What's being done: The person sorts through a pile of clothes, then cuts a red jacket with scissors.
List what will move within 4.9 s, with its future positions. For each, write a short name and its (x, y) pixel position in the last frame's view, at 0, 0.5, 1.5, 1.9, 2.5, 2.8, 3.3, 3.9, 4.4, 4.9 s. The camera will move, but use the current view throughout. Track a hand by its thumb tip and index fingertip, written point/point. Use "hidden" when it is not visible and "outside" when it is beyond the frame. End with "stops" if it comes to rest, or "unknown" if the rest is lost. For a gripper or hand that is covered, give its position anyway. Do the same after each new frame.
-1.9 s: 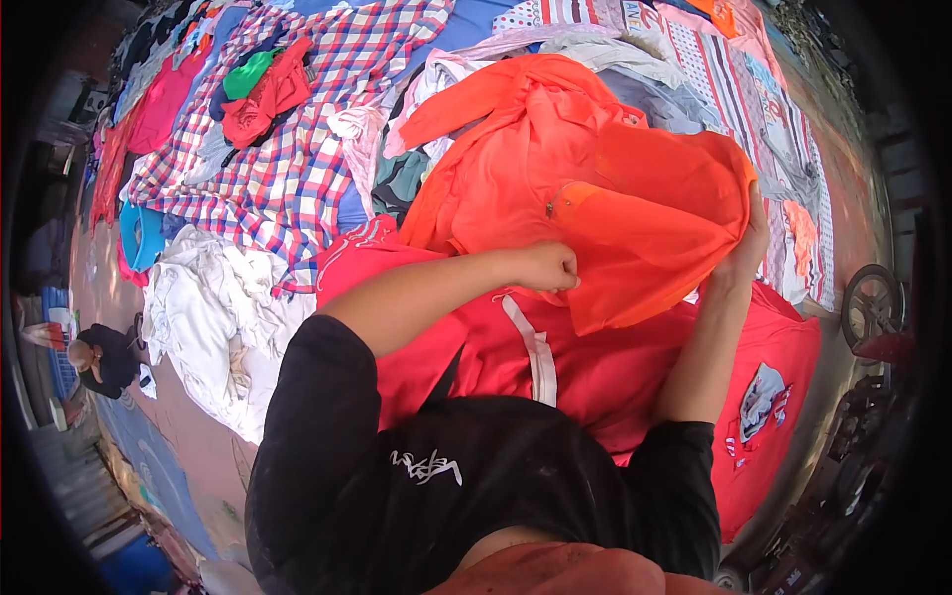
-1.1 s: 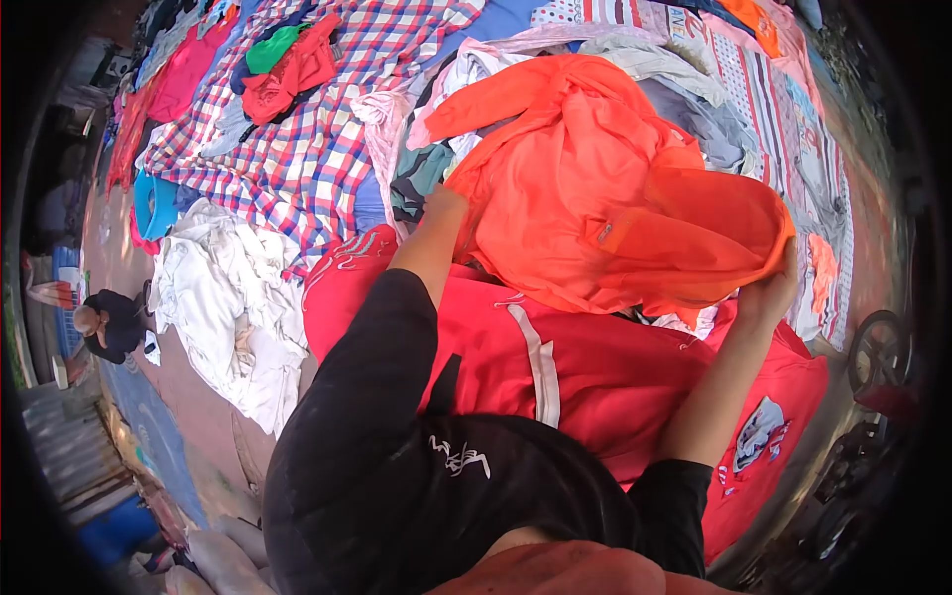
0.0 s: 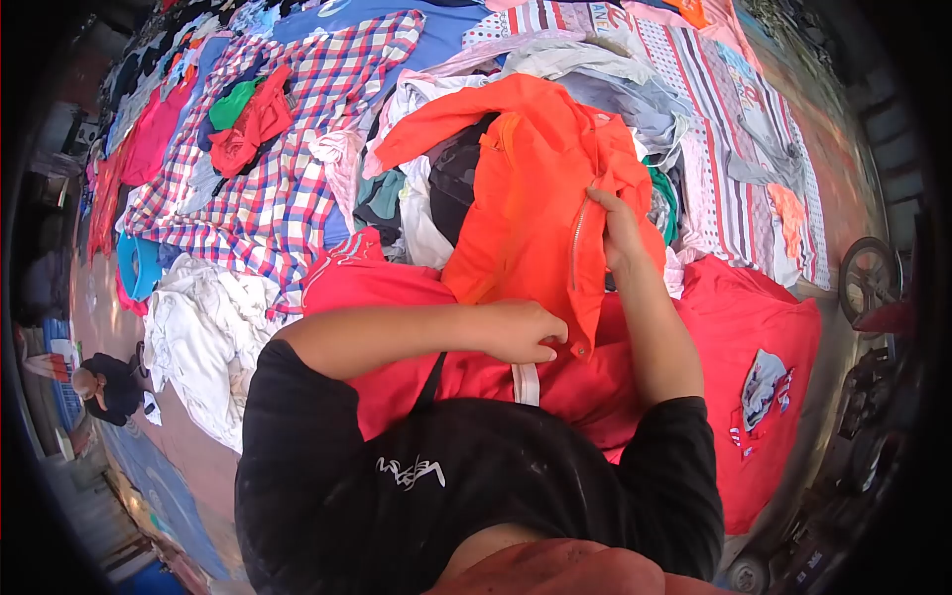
orange-red jacket: (543, 201) (553, 195) (565, 191) (563, 181) (561, 185) (557, 176) (553, 177) (559, 189) (565, 199) (540, 179)
left hand: (550, 350)/(558, 337) (519, 236)/(514, 229) (515, 191)/(517, 199) (509, 173)/(513, 181) (513, 178)/(514, 174) (535, 225)/(543, 211) (530, 236)/(514, 188) (513, 256)/(505, 244) (495, 360)/(511, 366) (511, 251)/(521, 245)
right hand: (591, 188)/(575, 190) (632, 188)/(618, 187) (624, 199)/(620, 202) (579, 220)/(591, 204) (582, 236)/(587, 220) (598, 219)/(595, 221) (648, 178)/(657, 166) (566, 228)/(616, 201) (587, 213)/(601, 210) (633, 204)/(634, 204)

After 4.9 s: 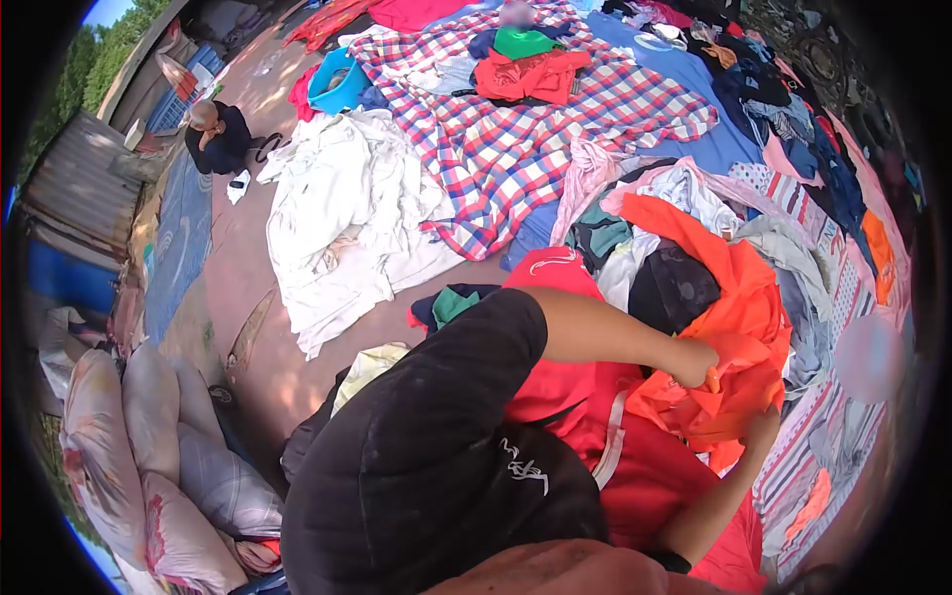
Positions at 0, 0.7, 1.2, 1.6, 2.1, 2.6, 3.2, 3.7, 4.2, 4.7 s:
orange-red jacket: (736, 342) (880, 329) (737, 375) (753, 388) (719, 395) (715, 387) (733, 391) (713, 379) (727, 376) (738, 380)
left hand: (690, 376)/(696, 377) outside (634, 267)/(624, 274) (703, 263)/(710, 265) (629, 422)/(645, 412) (665, 357)/(659, 341) (722, 351)/(712, 351) (719, 276)/(716, 261) (685, 383)/(675, 376) (670, 408)/(657, 408)

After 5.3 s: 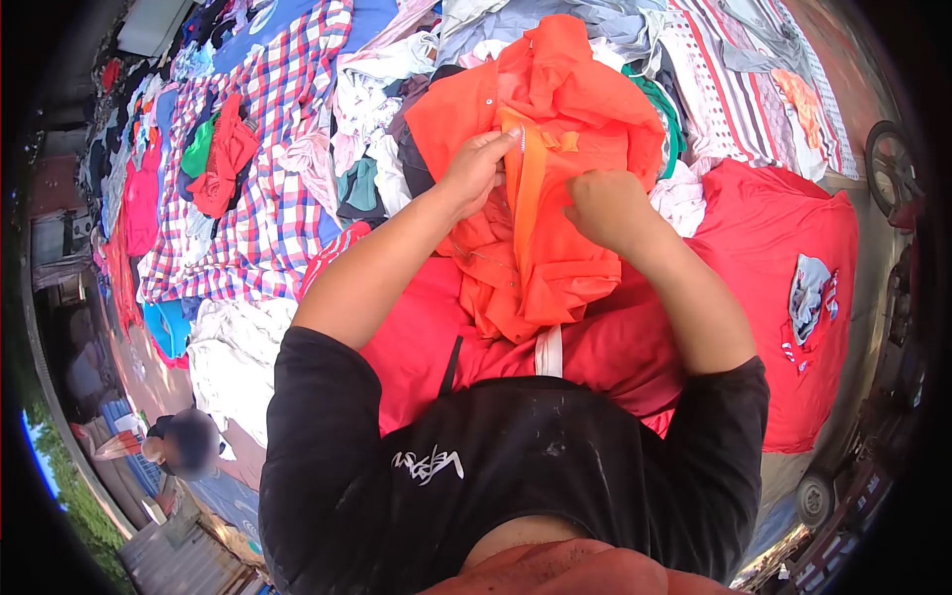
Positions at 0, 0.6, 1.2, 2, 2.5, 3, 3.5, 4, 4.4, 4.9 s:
orange-red jacket: (538, 171) (527, 166) (537, 164) (540, 155) (529, 162) (487, 192) (471, 184) (440, 133) (618, 108) (618, 108)
left hand: (514, 133)/(530, 144) (507, 132)/(526, 151) (542, 202)/(552, 193) (538, 272)/(545, 265) (542, 283)/(544, 281) (471, 289)/(450, 269) (451, 321)/(440, 298) (379, 258)/(378, 244) (205, 307)/(210, 298) outside
right hand: (556, 222)/(580, 209) (528, 175)/(543, 189) (644, 64)/(633, 69) (715, 69)/(697, 55) (675, 43)/(653, 37) (530, 44)/(545, 21) (481, 179)/(471, 125) (483, 181)/(470, 137) (321, 75)/(337, 76) (197, 178)/(196, 178)

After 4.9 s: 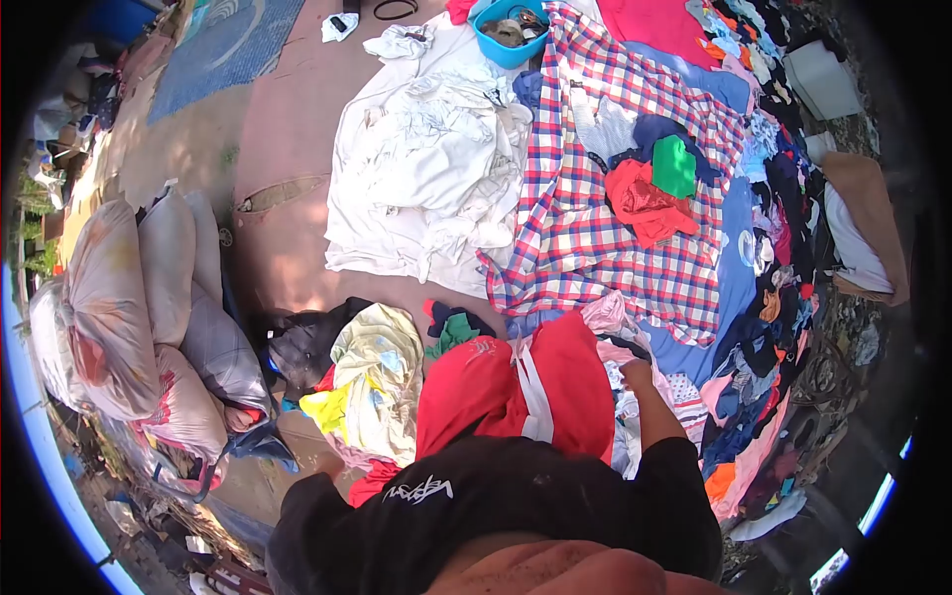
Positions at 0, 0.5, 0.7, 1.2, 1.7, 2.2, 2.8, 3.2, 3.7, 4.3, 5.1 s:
blue plastic tub: (510, 30) (510, 30) (510, 30) (512, 35) (509, 39) (470, 20) (607, 118) (725, 387) (653, 547) (566, 578) (493, 535)
left hand: (342, 459)/(337, 457) (388, 333)/(391, 338) (389, 280)/(392, 287) (408, 230)/(409, 240) (413, 233)/(414, 243) (415, 249)/(415, 259) (388, 335)/(390, 335) (357, 287)/(358, 281) (377, 340)/(377, 336) (535, 354)/(532, 352) (547, 508)/(545, 504)
right hand: (623, 380)/(624, 378) (593, 177)/(595, 178) (555, 104)/(556, 107) (518, 44)/(518, 52) (506, 55)/(506, 59) (492, 44)/(492, 47) (652, 201)/(648, 194) (682, 449)/(681, 449) (602, 569)/(595, 564) (520, 594)/(517, 590) (459, 549)/(460, 547)

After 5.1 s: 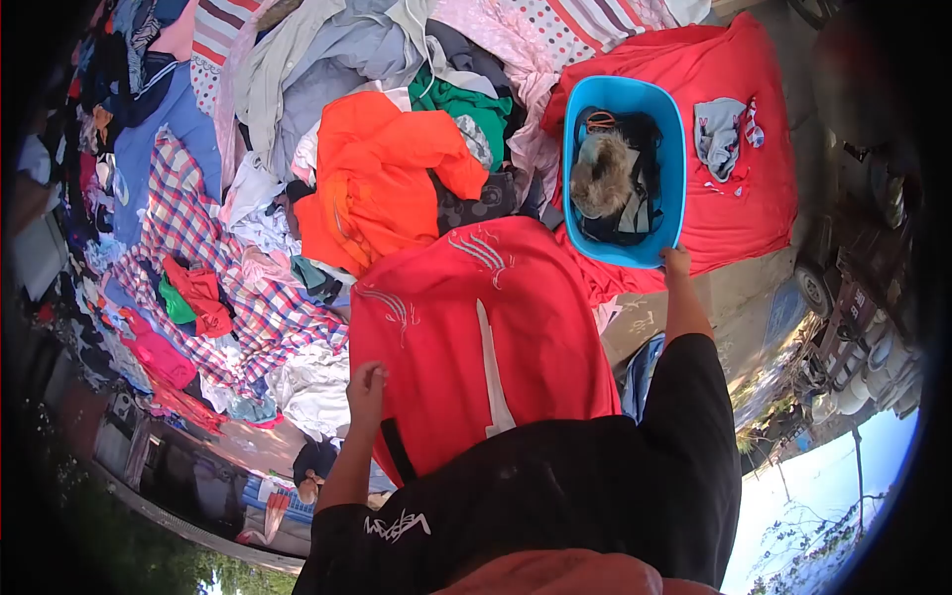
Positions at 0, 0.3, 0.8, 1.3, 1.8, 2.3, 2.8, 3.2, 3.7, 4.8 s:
orange-handled scissors: (599, 122) hidden hidden hidden (621, 179) (537, 247) (586, 248) (608, 295) (629, 348) (441, 313)
light pink cloth: (528, 104) (528, 104) (528, 104) (528, 104) (528, 104) (528, 104) (539, 159) (532, 158) (477, 191) (506, 206)
left hand: (379, 371)/(381, 365) (435, 298)/(434, 291) (426, 280)/(426, 269) (411, 274)/(402, 256) (460, 341)/(456, 329) (494, 274)/(491, 255) (518, 245)/(510, 220) (498, 236)/(498, 230) (434, 286)/(434, 277) (462, 337)/(458, 326)
right hand: (661, 250)/(661, 243) (650, 236)/(653, 232) (580, 123)/(577, 121) (573, 108)/(569, 109) (601, 186)/(619, 172) (537, 273)/(526, 244) (582, 269)/(580, 241) (626, 283)/(632, 271) (616, 351)/(624, 347) (442, 359)/(438, 334)

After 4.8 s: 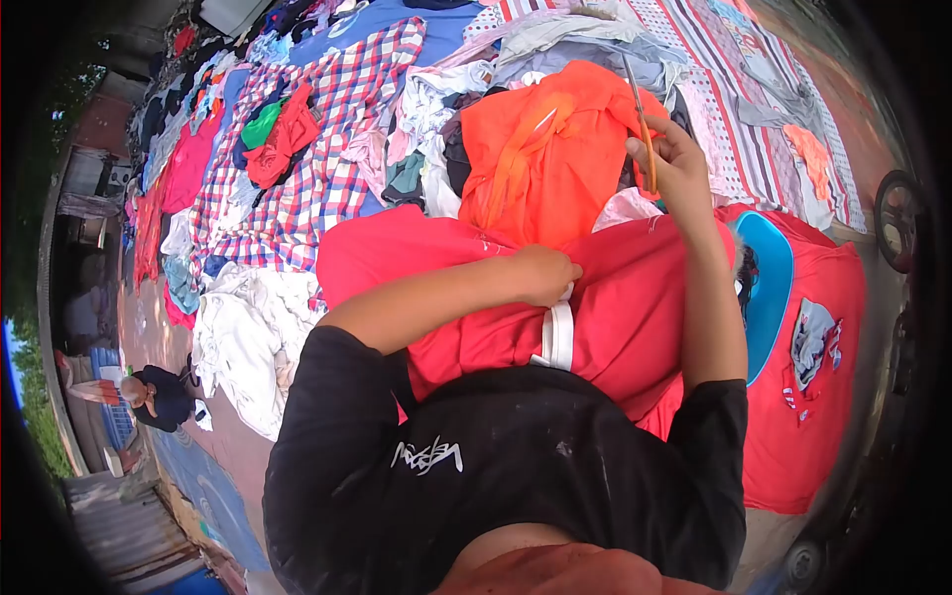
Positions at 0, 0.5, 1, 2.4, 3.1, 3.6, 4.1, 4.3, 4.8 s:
orange-red jacket: (547, 156) (565, 132) (596, 108) (567, 122) (543, 117) (548, 113) (561, 111) stops
orange-handled scissors: (643, 131) (620, 122) (638, 98) (585, 105) (557, 118) (623, 102) (581, 114) (582, 108) (575, 113)
left hand: (565, 283)/(565, 274) (532, 133)/(521, 126) (581, 67)/(592, 68) (555, 142)/(558, 129) (540, 152)/(545, 153) (559, 146)/(561, 144) (554, 116)/(557, 114) (557, 115)/(555, 111) (556, 119)/(548, 128)
right hand: (628, 143)/(638, 126) (607, 134)/(618, 115) (620, 88)/(619, 90) (574, 121)/(573, 112) (544, 135)/(541, 116) (605, 97)/(613, 86) (574, 125)/(582, 113) (570, 117)/(578, 104) (565, 123)/(573, 109)

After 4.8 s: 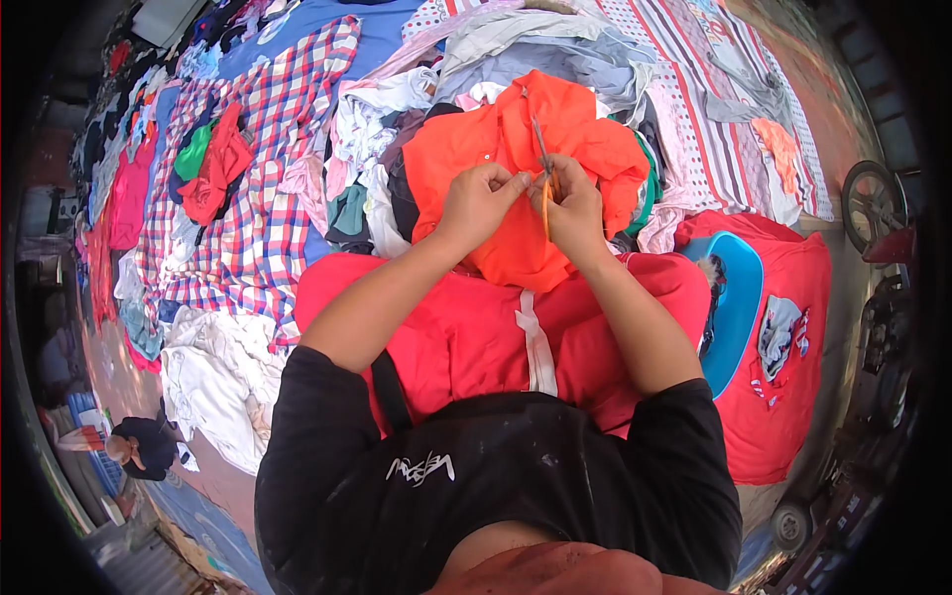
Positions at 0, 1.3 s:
orange-handled scissors: (544, 171) (597, 159)
left hand: (521, 180)/(511, 190) (468, 168)/(468, 174)
right hand: (532, 186)/(542, 166) (575, 167)/(589, 153)

